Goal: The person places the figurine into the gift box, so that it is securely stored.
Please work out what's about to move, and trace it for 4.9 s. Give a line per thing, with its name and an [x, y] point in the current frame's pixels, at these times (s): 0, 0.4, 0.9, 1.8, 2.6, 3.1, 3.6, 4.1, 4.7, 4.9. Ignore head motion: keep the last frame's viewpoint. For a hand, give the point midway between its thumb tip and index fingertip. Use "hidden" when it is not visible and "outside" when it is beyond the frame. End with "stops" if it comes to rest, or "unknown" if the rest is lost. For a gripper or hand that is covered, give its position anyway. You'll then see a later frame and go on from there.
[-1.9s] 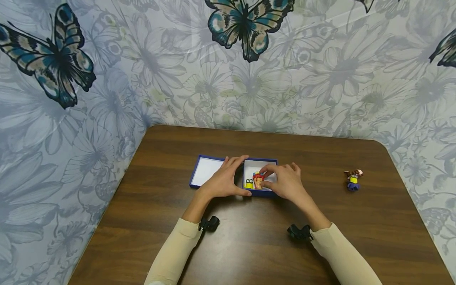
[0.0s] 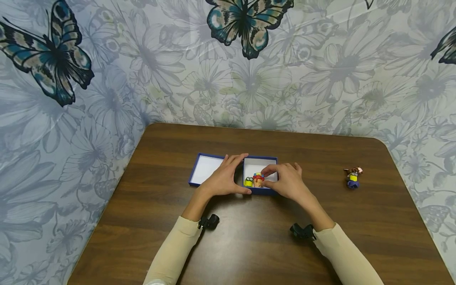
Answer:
right hand: [257, 179] [259, 177] [274, 173] [321, 174] [347, 177] [345, 180] [344, 180] [345, 177] [344, 174] [343, 173]

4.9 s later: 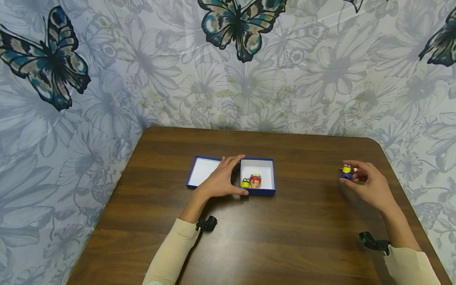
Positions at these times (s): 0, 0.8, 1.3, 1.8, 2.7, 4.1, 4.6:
yellow and blue minion figurine: [346, 172] [338, 169] [328, 169] [320, 167] [305, 166] [274, 167] [268, 170]
right hand: [338, 172] [330, 170] [320, 170] [311, 168] [297, 167] [268, 167] [261, 171]

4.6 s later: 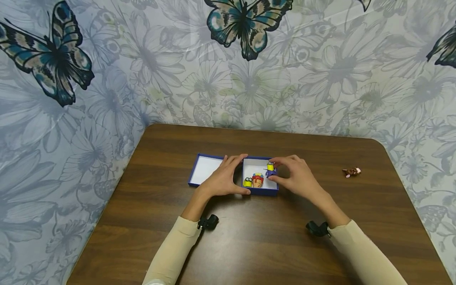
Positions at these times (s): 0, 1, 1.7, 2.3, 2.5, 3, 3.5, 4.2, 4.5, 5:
yellow and blue minion figurine: [271, 169] [270, 175] [269, 180] stops
right hand: [264, 170] [263, 176] [262, 180] [262, 183] [263, 184] [262, 177] [276, 171] [312, 171] [329, 171] [342, 171]

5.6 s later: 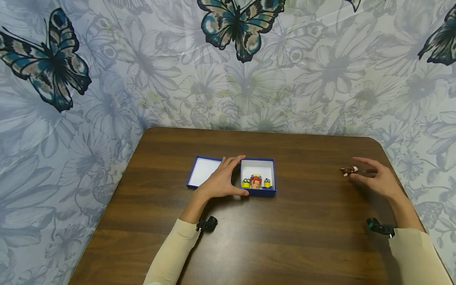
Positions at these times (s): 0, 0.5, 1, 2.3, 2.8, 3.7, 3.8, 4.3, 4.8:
small brown and pink figurine: [349, 171] [349, 171] [349, 170] [349, 169] [349, 166] [346, 165] stops
right hand: [346, 166] [344, 167] [343, 168] [342, 170] [343, 168] [337, 165] stops

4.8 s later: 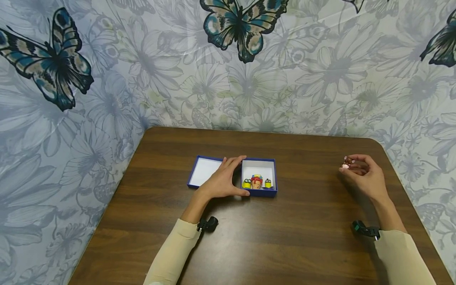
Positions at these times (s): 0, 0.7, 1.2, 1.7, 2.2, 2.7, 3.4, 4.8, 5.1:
small brown and pink figurine: [347, 162] [346, 161] [342, 160] [333, 162] [324, 159] [314, 159] [303, 159] [273, 162] [268, 164]
right hand: [339, 164] [338, 163] [335, 163] [328, 165] [319, 161] [309, 161] [297, 161] [267, 164] [261, 165]

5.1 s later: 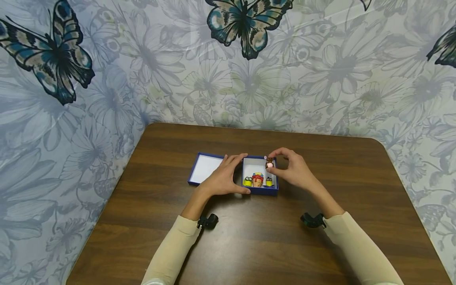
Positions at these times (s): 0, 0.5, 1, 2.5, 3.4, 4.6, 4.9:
small brown and pink figurine: [269, 162] [259, 165] [252, 167] [248, 168] [247, 167] hidden hidden
right hand: [262, 164] [252, 167] [245, 169] [240, 168] [231, 162] [214, 173] [213, 170]

